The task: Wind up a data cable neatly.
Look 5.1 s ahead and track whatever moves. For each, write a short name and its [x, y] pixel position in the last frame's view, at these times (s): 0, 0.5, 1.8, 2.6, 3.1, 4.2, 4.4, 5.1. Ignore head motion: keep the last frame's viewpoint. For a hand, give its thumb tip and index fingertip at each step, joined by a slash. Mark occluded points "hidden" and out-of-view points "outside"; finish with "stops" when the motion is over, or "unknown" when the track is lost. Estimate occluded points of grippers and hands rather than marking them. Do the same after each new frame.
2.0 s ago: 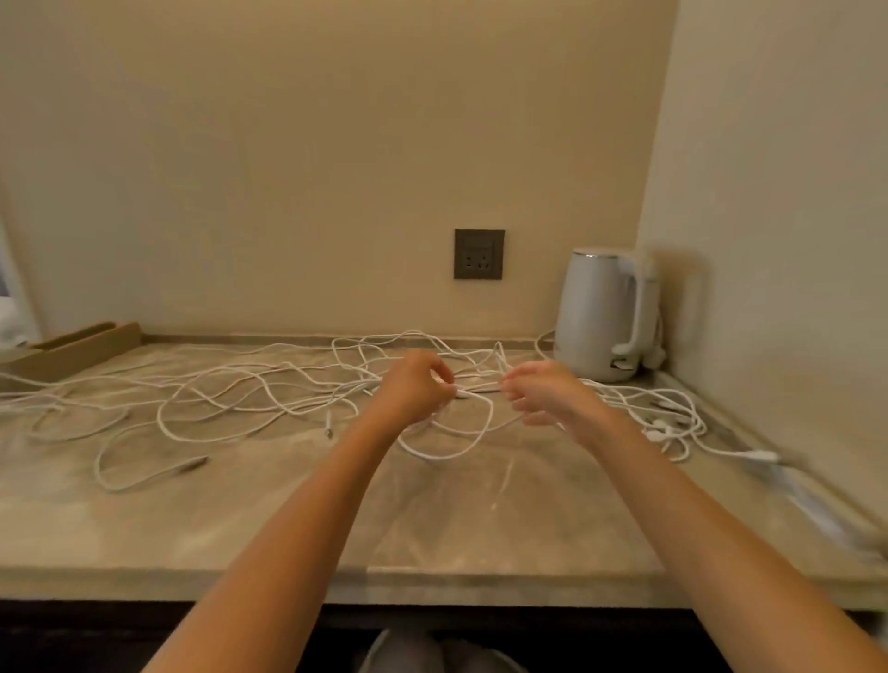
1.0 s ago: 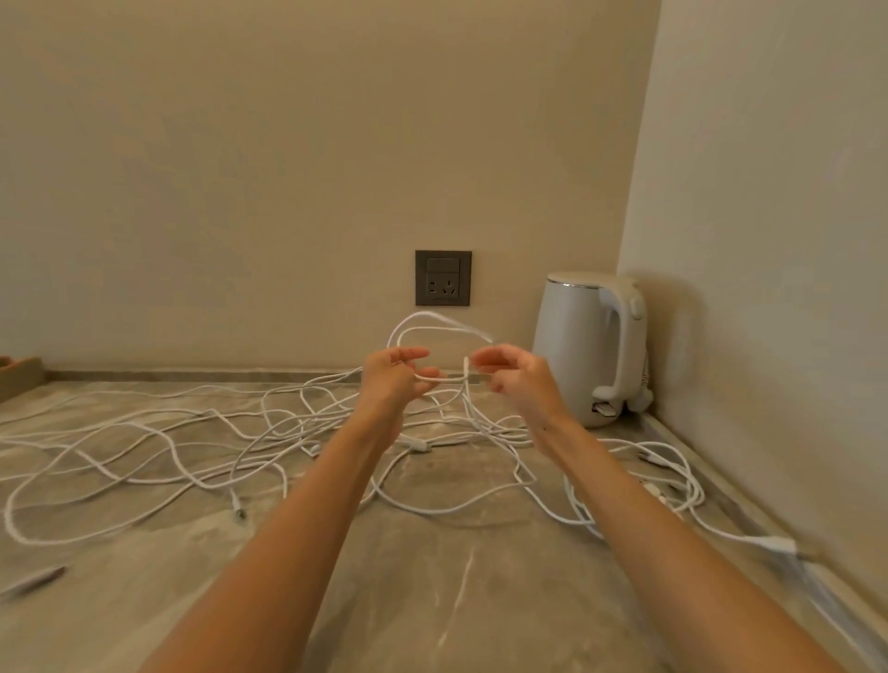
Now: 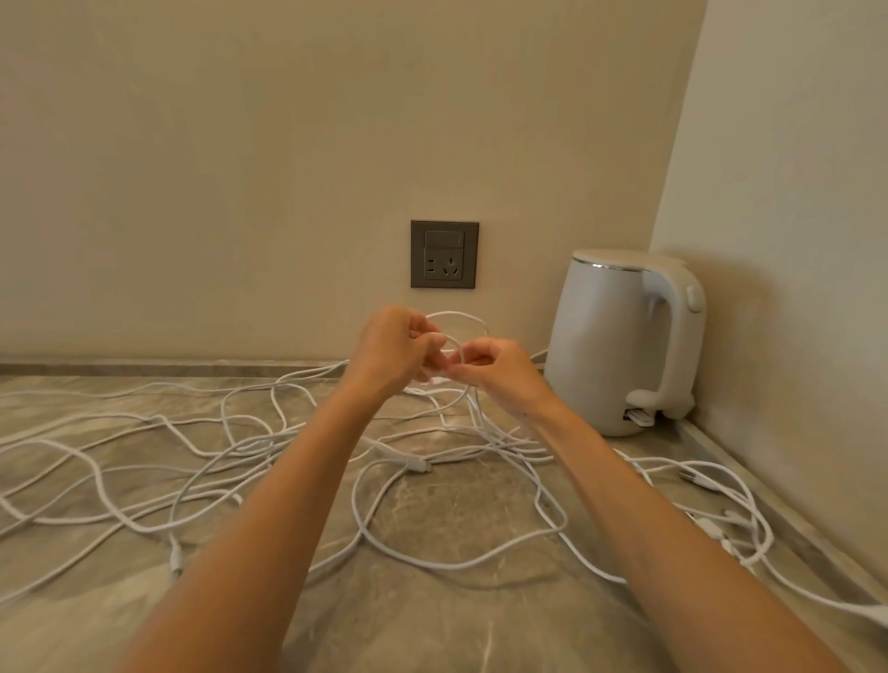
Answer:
white data cable: [455, 337] [456, 320] [465, 348] [479, 387] [514, 376] [479, 383] [492, 370] [496, 379]
left hand: [442, 332]/[442, 339] [437, 313]/[437, 341] [451, 322]/[450, 352] [478, 394]/[468, 419] [503, 411]/[480, 437] [452, 385]/[461, 398] [482, 418]/[473, 437] [489, 392]/[479, 415]
right hand: [442, 367]/[449, 361] [474, 320]/[484, 346] [501, 297]/[472, 373] [526, 290]/[510, 332] [548, 300]/[512, 343] unknown

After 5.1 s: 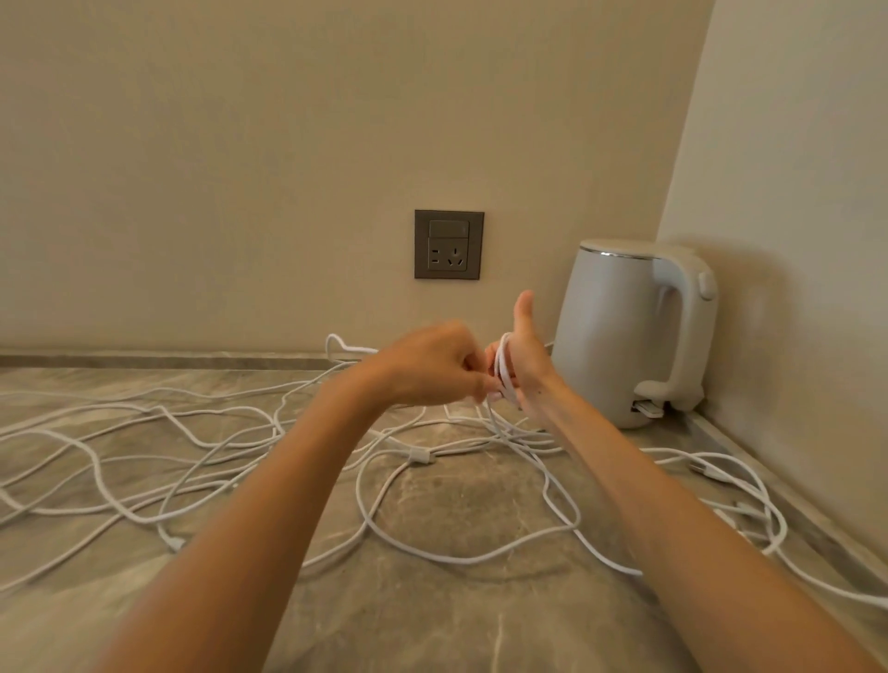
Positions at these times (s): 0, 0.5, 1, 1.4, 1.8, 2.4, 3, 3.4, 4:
white data cable: [504, 368] [482, 352] [498, 353] [532, 350] [513, 353] [489, 349] [528, 330] [534, 329] [504, 342]
left hand: [497, 380]/[486, 404] [470, 315]/[454, 341] [471, 361]/[463, 386] [512, 397]/[492, 428] [498, 372]/[480, 400] [466, 292]/[449, 317] [489, 371]/[478, 403] [509, 388]/[489, 420] [487, 308]/[471, 332]
right hand: [528, 290]/[488, 372] [499, 288]/[492, 366] [546, 270]/[524, 301] [573, 307]/[549, 318] [544, 281]/[495, 345] [498, 276]/[502, 376] [582, 263]/[550, 287] [572, 268]/[520, 309] [521, 261]/[484, 358]

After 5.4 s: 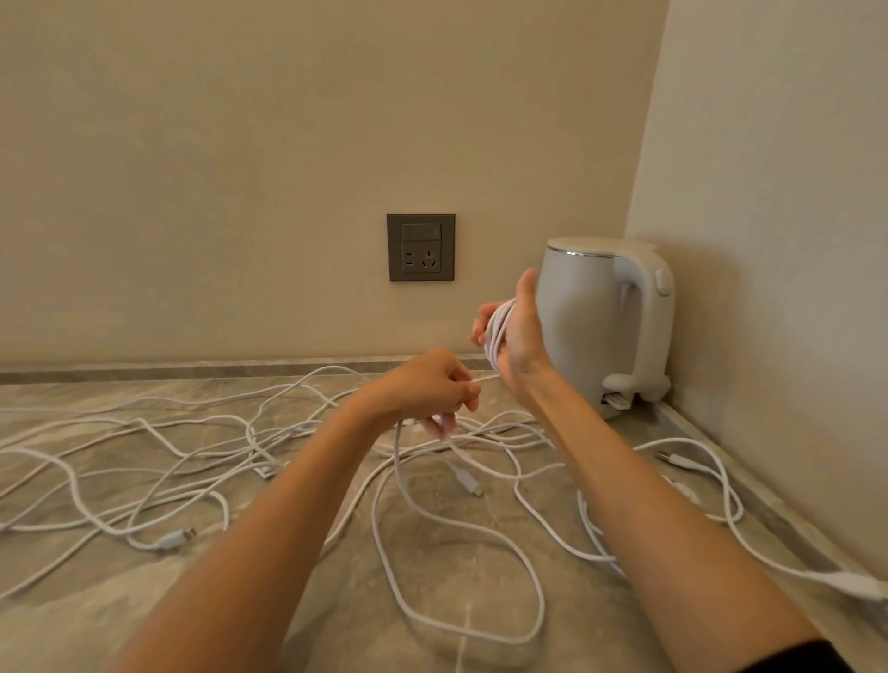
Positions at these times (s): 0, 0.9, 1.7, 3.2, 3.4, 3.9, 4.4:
white data cable: [498, 332] [475, 369] [486, 336] [491, 372] [494, 349] [447, 361] [452, 363]
left hand: [480, 381]/[475, 408] [433, 298]/[435, 322] [466, 366]/[463, 398] [440, 347]/[430, 372] [383, 339]/[382, 344] [449, 296]/[444, 349] [454, 307]/[449, 352]
right hand: [533, 270]/[484, 310] [470, 287]/[467, 382] [531, 277]/[493, 297] [500, 283]/[494, 335] [518, 275]/[519, 327] [436, 281]/[461, 352] [482, 280]/[479, 338]

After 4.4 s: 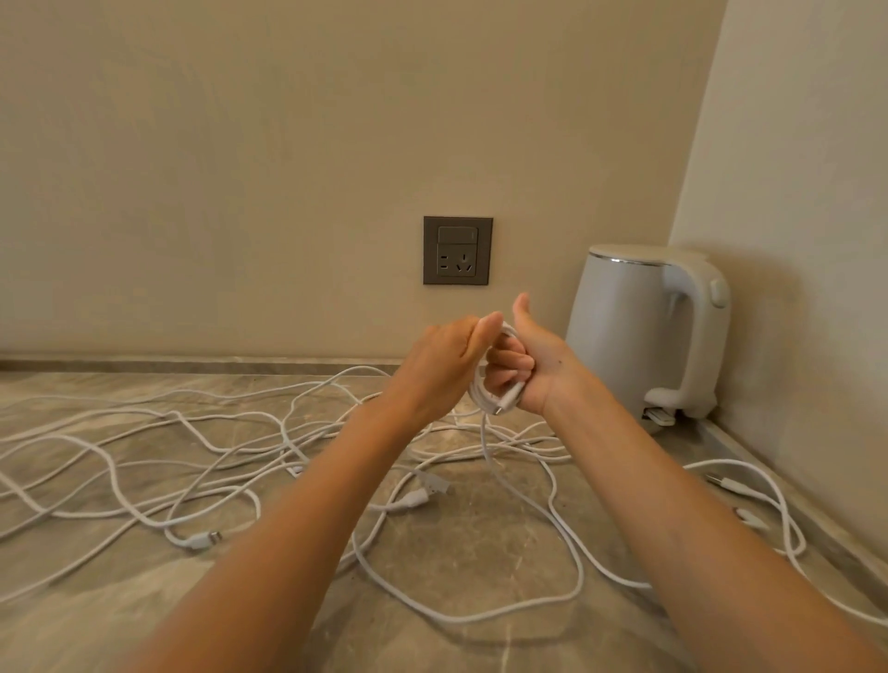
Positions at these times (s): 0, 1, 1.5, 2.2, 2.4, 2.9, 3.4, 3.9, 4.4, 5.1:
white data cable: [491, 370] [452, 320] [457, 319] [482, 319] [494, 305] [505, 300] [458, 385] [448, 412] [471, 369] [499, 309]
left hand: [496, 313]/[490, 359] [432, 279]/[442, 291] [435, 281]/[447, 300] [439, 291]/[452, 318] [471, 308]/[475, 338] [475, 353]/[467, 374] [437, 383]/[430, 390] [450, 341]/[431, 362] [460, 305]/[446, 334] [465, 333]/[456, 359]
right hand: [522, 286]/[522, 345] [476, 299]/[455, 323] [486, 297]/[470, 313] [496, 299]/[490, 330] [516, 287]/[504, 312] [530, 271]/[537, 288] [465, 342]/[487, 367] [443, 386]/[451, 400] [461, 350]/[458, 358] [521, 297]/[523, 306]

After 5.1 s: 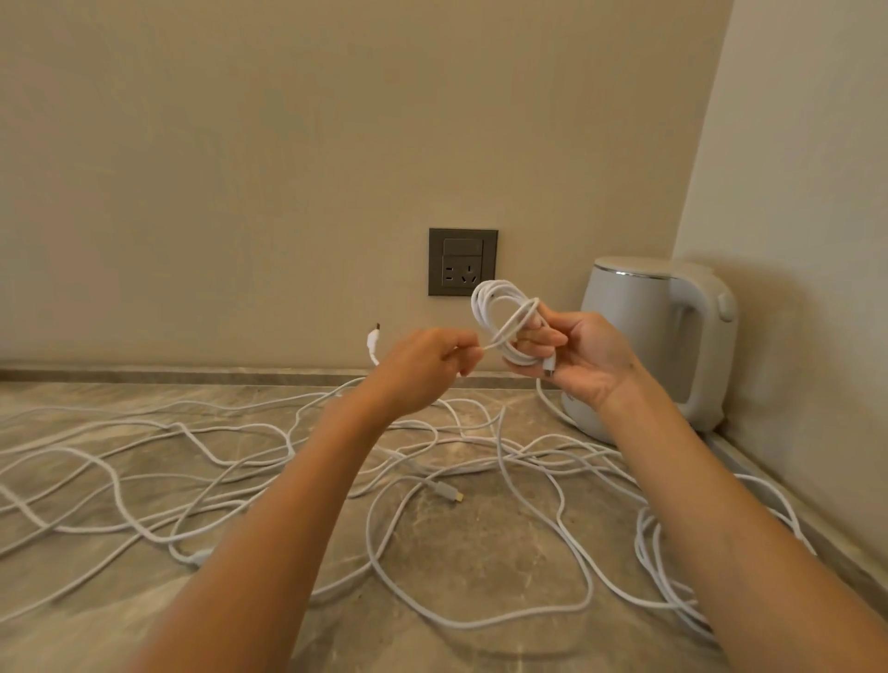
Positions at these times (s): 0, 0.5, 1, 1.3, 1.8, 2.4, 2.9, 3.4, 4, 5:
white data cable: [508, 322] [475, 418] [498, 359] [505, 324] [491, 326] [505, 343] [504, 363] [501, 366] [503, 367] [495, 381]
left hand: [472, 346]/[465, 372] [442, 372]/[434, 390] [475, 313]/[476, 342] [485, 330]/[496, 358] [475, 337]/[491, 335] [496, 342]/[480, 361] [474, 357]/[493, 360] [485, 352]/[485, 366] [495, 360]/[484, 359] [473, 380]/[484, 350]
right hand: [531, 311]/[531, 319] [478, 394]/[506, 413] [497, 339]/[493, 351] [520, 306]/[514, 310] [511, 289]/[501, 314] [503, 317]/[485, 331] [491, 354]/[485, 360] [483, 371]/[479, 367] [499, 348]/[489, 359] [497, 362]/[484, 364]

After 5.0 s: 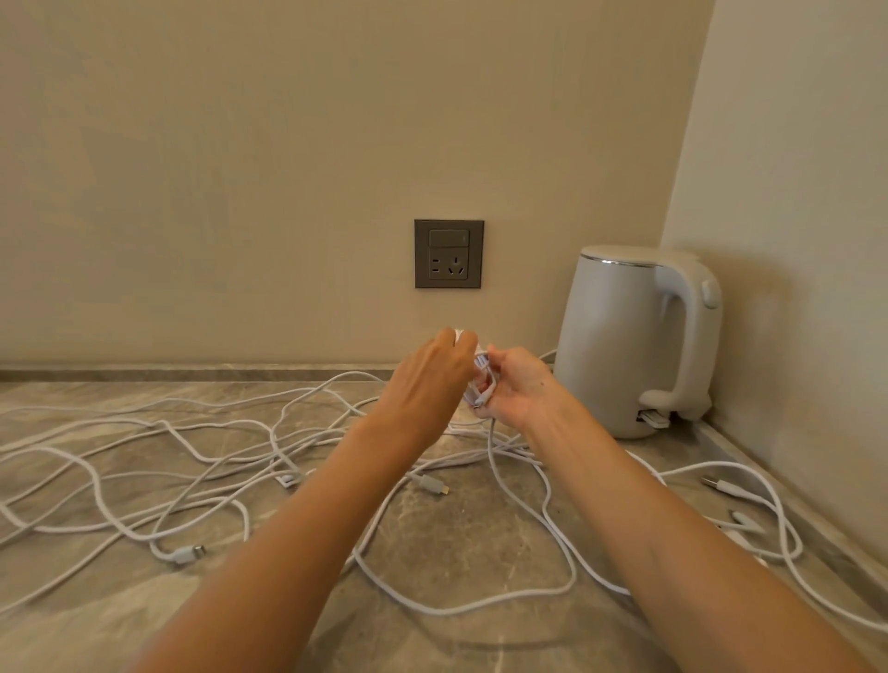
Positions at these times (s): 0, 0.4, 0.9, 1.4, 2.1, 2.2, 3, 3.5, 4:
white data cable: [480, 373] [478, 378] [475, 365] [472, 358] [471, 368] [470, 368] [464, 385] [463, 376] [457, 380]
left hand: [458, 372]/[469, 342] [461, 372]/[476, 357] [448, 351]/[453, 334] [465, 351]/[475, 347] [464, 354]/[480, 348] [465, 353]/[480, 350] [457, 377]/[464, 375] [447, 369]/[461, 364] [449, 374]/[454, 380]
right hand: [482, 354]/[469, 356] [480, 358]/[471, 359] [481, 349]/[473, 350] [459, 357]/[456, 349] [455, 353]/[440, 353] [452, 355]/[437, 355] [443, 351]/[429, 374] [436, 376]/[453, 383] [425, 374]/[444, 381]

